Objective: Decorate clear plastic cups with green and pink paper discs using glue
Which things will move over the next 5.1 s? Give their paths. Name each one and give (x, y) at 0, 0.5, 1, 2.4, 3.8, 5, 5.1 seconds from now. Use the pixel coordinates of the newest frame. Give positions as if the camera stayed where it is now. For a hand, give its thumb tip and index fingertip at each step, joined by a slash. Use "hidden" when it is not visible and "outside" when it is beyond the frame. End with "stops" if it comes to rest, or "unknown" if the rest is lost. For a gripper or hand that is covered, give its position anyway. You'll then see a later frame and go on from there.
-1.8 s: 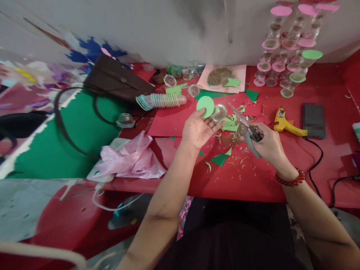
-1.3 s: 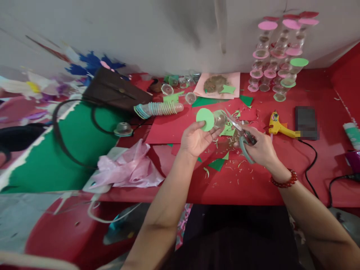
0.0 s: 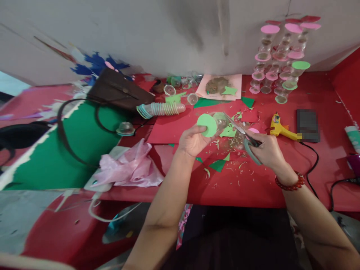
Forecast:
clear cup hourglass with green discs: (213, 124) (211, 123) (217, 122) (246, 126) (239, 122) (237, 125) (236, 124)
grey-handled scissors: (244, 136) (245, 135) (237, 136) hidden hidden hidden hidden
left hand: (207, 127)/(212, 109) (204, 125)/(211, 107) (217, 129)/(211, 107) (248, 138)/(243, 125) (234, 126)/(231, 133) (241, 135)/(236, 127) (239, 134)/(234, 126)
right hand: (243, 144)/(238, 134) (245, 141)/(243, 131) (243, 142)/(240, 138) (247, 121)/(242, 129) (241, 129)/(245, 139) stops

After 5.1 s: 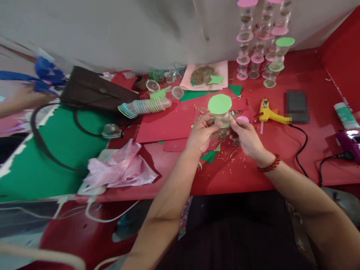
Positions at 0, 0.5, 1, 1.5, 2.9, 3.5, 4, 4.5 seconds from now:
clear cup hourglass with green discs: (221, 113) (215, 108) (218, 111) (218, 113) (283, 9) (291, 11) (296, 13) (296, 13)
left hand: (224, 122)/(221, 115) (222, 118)/(219, 111) (227, 130)/(223, 114) (227, 124)/(220, 114) (275, 43)/(269, 36) unknown
right hand: (226, 116)/(230, 129) (226, 118)/(228, 119) (225, 119)/(233, 128) (225, 121)/(232, 128) (221, 144)/(218, 146) (216, 146)/(215, 149) (218, 144)/(216, 146) (219, 137)/(215, 135)

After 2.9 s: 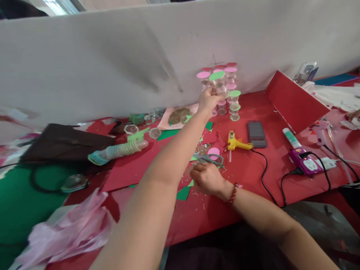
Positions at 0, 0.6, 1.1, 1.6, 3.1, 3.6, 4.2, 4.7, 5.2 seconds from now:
clear cup hourglass with green discs: (218, 83) (227, 81) (232, 80) stops
right hand: (195, 178)/(192, 181) (190, 181)/(190, 185) (192, 179)/(191, 181) (192, 172)/(189, 170) (187, 163)/(197, 165) (198, 164)/(197, 166) (189, 165)/(198, 165) (203, 156)/(202, 158) (206, 161)/(203, 159)

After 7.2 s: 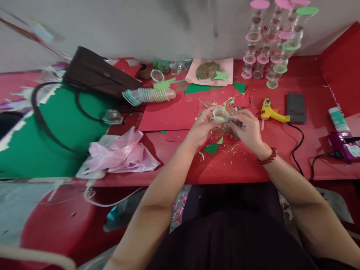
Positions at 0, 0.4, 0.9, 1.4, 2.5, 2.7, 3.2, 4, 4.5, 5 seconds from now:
small clear plastic cup: (220, 116) (221, 118) (220, 120) (221, 124) (223, 123) (219, 118) (219, 117) (220, 121) stops
left hand: (222, 119)/(221, 108) (226, 123)/(223, 112) (227, 119)/(222, 120) (229, 120)/(222, 127) (225, 124)/(226, 119) (221, 119)/(219, 112) (220, 116)/(219, 116) (226, 117)/(222, 122) (221, 118)/(220, 119) (223, 117)/(220, 122)
right hand: (228, 121)/(225, 119) (229, 121)/(224, 124) (228, 124)/(224, 124) (228, 126)/(226, 130) (229, 115)/(232, 121) (229, 120)/(230, 126) (229, 123)/(220, 121) (227, 126)/(222, 128) (229, 123)/(224, 126) (226, 126)/(220, 129)

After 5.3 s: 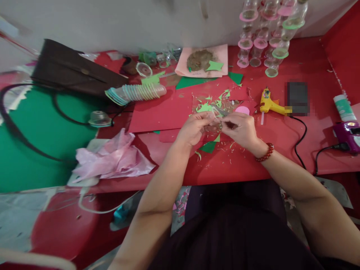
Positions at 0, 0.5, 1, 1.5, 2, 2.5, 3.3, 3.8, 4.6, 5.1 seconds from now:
small clear plastic cup: (215, 118) (214, 114) (212, 111) (209, 111) (212, 114) (216, 111) (228, 114) (229, 111) (226, 110) (202, 101)
left hand: (220, 115)/(215, 120) (218, 116)/(216, 109) (214, 114)/(213, 108) (205, 109)/(210, 101) (208, 106)/(214, 105) (215, 108)/(216, 104) (225, 117)/(226, 118) (226, 120)/(229, 124) (230, 114)/(223, 114) (208, 102)/(197, 94)
right hand: (223, 123)/(219, 127) (221, 114)/(223, 118) (224, 114)/(224, 118) (223, 115)/(220, 118) (231, 109)/(232, 118) (220, 120)/(218, 117) (229, 105)/(225, 102) (230, 102)/(225, 104) (233, 101)/(228, 99) (278, 109)/(275, 106)

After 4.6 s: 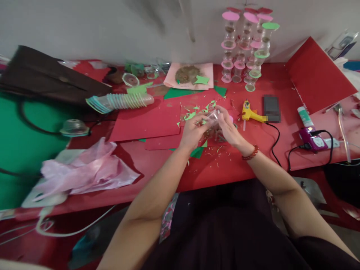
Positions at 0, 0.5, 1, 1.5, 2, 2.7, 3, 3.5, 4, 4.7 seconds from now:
small clear plastic cup: (211, 119) (189, 111) (186, 103) (196, 111) (201, 114) (204, 116) (204, 116) (203, 115) (202, 114) (200, 111)
yellow hot glue gun: (250, 114) (250, 113) (242, 112) (229, 111) (224, 117) (225, 116) (225, 116) (224, 116) stops
left hand: (215, 122)/(209, 122) (195, 111)/(185, 104) (184, 105)/(180, 100) (193, 111)/(192, 105) (197, 113)/(197, 106) (202, 113)/(201, 110) (202, 113)/(201, 109) (201, 113)/(200, 109) (200, 112)/(199, 109) (197, 110)/(194, 109)
right hand: (218, 111)/(213, 109) (257, 118)/(254, 116) unknown

